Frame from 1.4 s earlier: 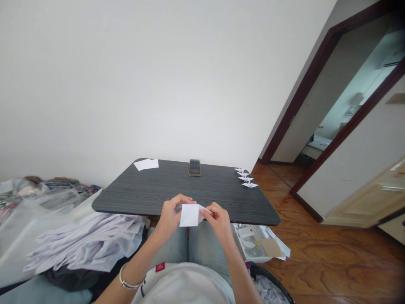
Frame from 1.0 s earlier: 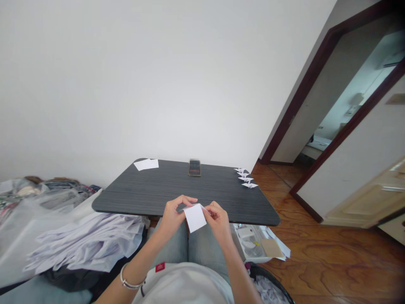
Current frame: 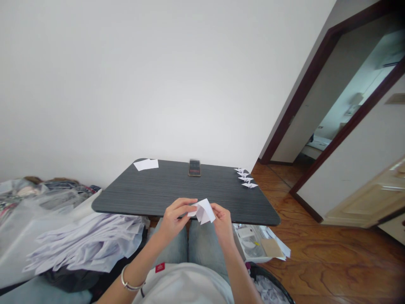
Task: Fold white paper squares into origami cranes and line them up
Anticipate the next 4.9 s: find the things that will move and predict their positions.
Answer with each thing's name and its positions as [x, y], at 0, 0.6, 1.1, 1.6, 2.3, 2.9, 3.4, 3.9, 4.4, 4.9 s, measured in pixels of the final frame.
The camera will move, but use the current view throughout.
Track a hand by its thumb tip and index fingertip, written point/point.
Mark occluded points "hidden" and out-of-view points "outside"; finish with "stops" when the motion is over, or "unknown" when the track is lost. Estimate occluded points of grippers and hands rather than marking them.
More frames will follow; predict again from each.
folded white origami paper: [203, 212] [204, 215] [197, 213] [194, 215] [192, 216] [197, 213] [195, 214] [197, 208] [200, 207] [197, 206]
left hand: [191, 211]/[198, 212] [191, 214]/[200, 213] [199, 210]/[194, 212] [198, 206]/[197, 210] [195, 202]/[193, 208] [196, 207]/[192, 212] [195, 204]/[191, 213] [193, 203]/[189, 201] [197, 209]/[195, 205] [197, 208]/[194, 212]
right hand: [206, 208]/[202, 210] [205, 209]/[200, 210] [206, 208]/[198, 208] [198, 213]/[198, 214] [196, 215]/[196, 222] [201, 209]/[200, 217] [192, 220]/[192, 223] [203, 208]/[203, 212] [204, 208]/[204, 209] [203, 210]/[201, 213]

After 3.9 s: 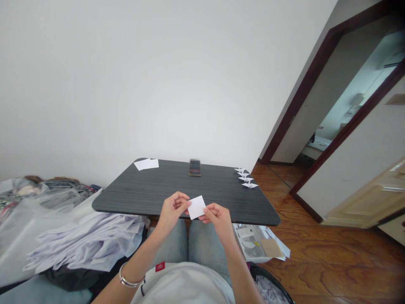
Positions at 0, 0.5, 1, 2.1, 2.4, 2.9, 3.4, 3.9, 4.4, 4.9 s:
folded white origami paper: [197, 208] [201, 207] [197, 206] [195, 210] [195, 210] [194, 211] [196, 214] [194, 220] stops
left hand: [193, 203]/[189, 201] [198, 209]/[196, 205] [197, 208]/[194, 212] [189, 214]/[184, 205] [189, 215]/[188, 213] [188, 213]/[188, 212] [194, 215]/[197, 214] [194, 213]/[196, 213] [193, 213]/[197, 213] [192, 214]/[195, 217]
right hand: [203, 208]/[203, 212] [204, 208]/[204, 209] [203, 210]/[201, 212] [203, 214]/[201, 210] [203, 215]/[202, 209] [199, 217]/[202, 206] [203, 214]/[202, 205] [199, 213]/[198, 213] [202, 212]/[200, 213] [204, 212]/[203, 213]

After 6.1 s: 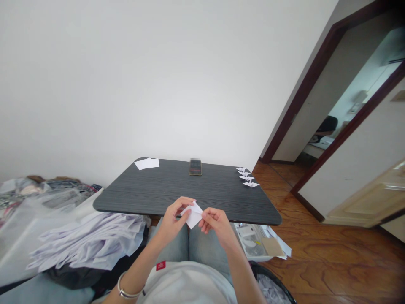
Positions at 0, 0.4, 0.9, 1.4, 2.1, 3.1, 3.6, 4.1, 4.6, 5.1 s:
left hand: [191, 211]/[193, 208] [189, 204]/[189, 211] [192, 207]/[190, 213] [193, 207]/[189, 210] [198, 210]/[192, 205] [199, 209]/[193, 205] [197, 207]/[190, 202] [195, 206]/[189, 201] [195, 207]/[190, 202] [198, 207]/[193, 214]

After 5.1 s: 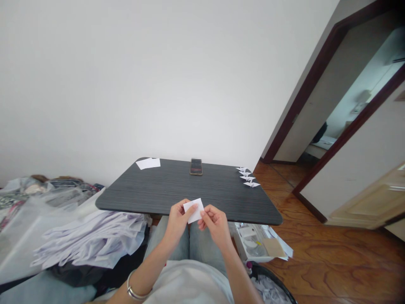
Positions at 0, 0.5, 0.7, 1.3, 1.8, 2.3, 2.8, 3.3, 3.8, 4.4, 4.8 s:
folded white origami paper: [194, 210] [193, 210] [193, 210] [196, 208] [198, 208] [200, 212] [202, 217] [200, 211] [195, 203] [193, 202] [190, 198]
left hand: [199, 205]/[193, 213] [196, 202]/[193, 211] [195, 201]/[194, 209] [201, 208]/[200, 210] [202, 208]/[201, 210] [204, 211]/[205, 215] [207, 215]/[207, 218] [203, 210]/[204, 212] [198, 200]/[194, 203] [195, 197]/[193, 201] [193, 193]/[191, 198]
right hand: [201, 211]/[201, 218] [200, 211]/[201, 219] [200, 210]/[201, 219] [203, 209]/[203, 217] [204, 209]/[204, 219] [205, 209]/[207, 217] [206, 208]/[209, 216] [204, 208]/[206, 213] [198, 202]/[202, 206] [196, 200]/[198, 204] [197, 200]/[197, 204]

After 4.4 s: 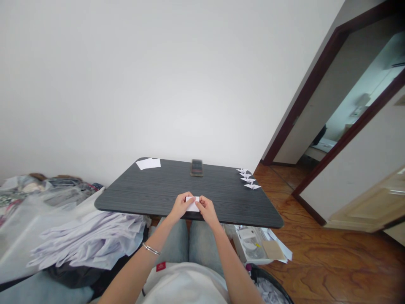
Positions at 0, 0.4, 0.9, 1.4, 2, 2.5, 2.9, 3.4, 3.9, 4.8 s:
folded white origami paper: [193, 203] [191, 200] [192, 198] [192, 201] [198, 196] [197, 197] stops
left hand: [196, 198]/[193, 202] [193, 195]/[191, 200] [191, 193]/[190, 198] [196, 198]/[194, 202] [194, 198]/[196, 191] [197, 203]/[197, 202] [197, 202]/[196, 203] [196, 200]/[194, 203] [195, 199]/[192, 203] [195, 198]/[190, 202]
right hand: [196, 202]/[198, 206] [198, 202]/[198, 205] [202, 199]/[200, 201] [199, 200]/[199, 206] [204, 197]/[203, 203] [204, 198]/[202, 203] [199, 203]/[200, 200] stops

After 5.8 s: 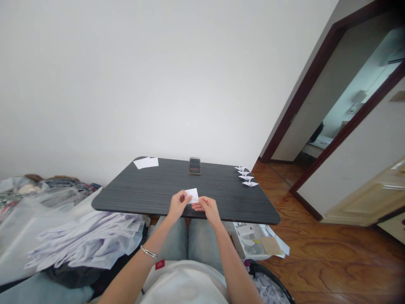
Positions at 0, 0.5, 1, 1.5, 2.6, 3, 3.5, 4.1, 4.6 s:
folded white origami paper: [192, 196] [192, 196] [193, 197] [194, 196] [196, 199] [200, 202] stops
left hand: [192, 196]/[188, 201] [193, 196]/[189, 200] [193, 198]/[189, 198] [193, 198]/[186, 193] [197, 198]/[197, 199] [202, 201]/[201, 204] [205, 208]/[206, 208] [197, 205]/[191, 211] [196, 204]/[193, 196]
right hand: [198, 198]/[196, 201] [195, 199]/[196, 202] [194, 199]/[195, 203] [196, 199]/[196, 202] [198, 201]/[199, 206] [204, 205]/[204, 211] stops

